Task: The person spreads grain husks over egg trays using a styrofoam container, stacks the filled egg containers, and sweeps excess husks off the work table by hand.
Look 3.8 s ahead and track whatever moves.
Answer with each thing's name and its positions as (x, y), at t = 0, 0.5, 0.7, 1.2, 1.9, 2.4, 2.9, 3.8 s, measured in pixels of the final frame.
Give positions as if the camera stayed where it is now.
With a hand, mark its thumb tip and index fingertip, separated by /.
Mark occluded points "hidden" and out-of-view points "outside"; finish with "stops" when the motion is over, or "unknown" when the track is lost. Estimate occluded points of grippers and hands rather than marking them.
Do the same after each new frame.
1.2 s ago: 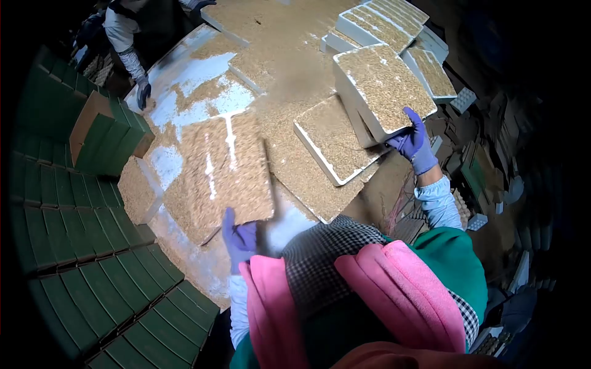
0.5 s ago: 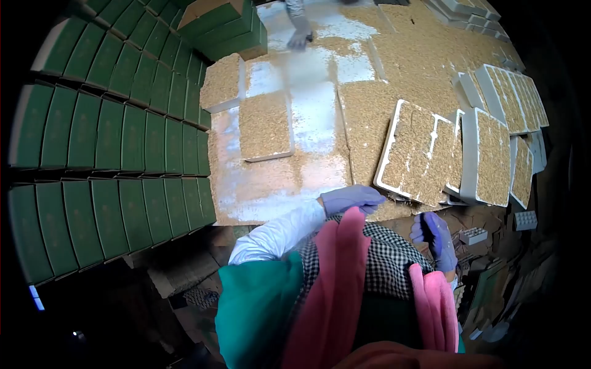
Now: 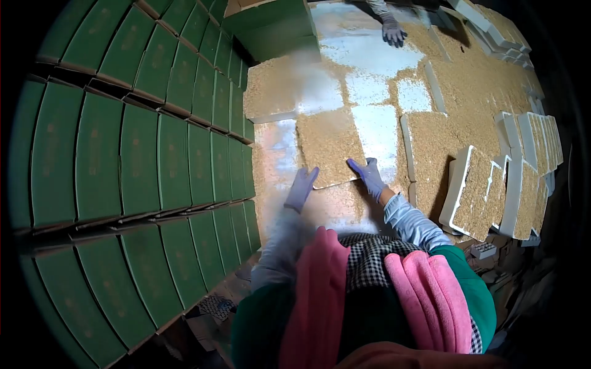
husk-covered foam egg tray: (331, 148) (365, 145) (426, 165) (490, 189) (474, 184) stops
husk-covered foam egg tray: (273, 89) (272, 90) (271, 91) (314, 97) (521, 182) (490, 186) stops
left hand: (313, 169)/(309, 167) (268, 106)/(275, 115) (269, 111)/(268, 109) (308, 124)/(312, 121) (512, 248)/(507, 233) (296, 235)/(269, 236) (278, 177)/(259, 170) (279, 95)/(261, 89)
right hand: (352, 161)/(365, 164) (390, 179)/(398, 171) (450, 211)/(451, 198) (497, 226)/(504, 218) (530, 226)/(537, 214) (362, 259)/(353, 242) (303, 220)/(290, 208) (290, 129)/(288, 113)

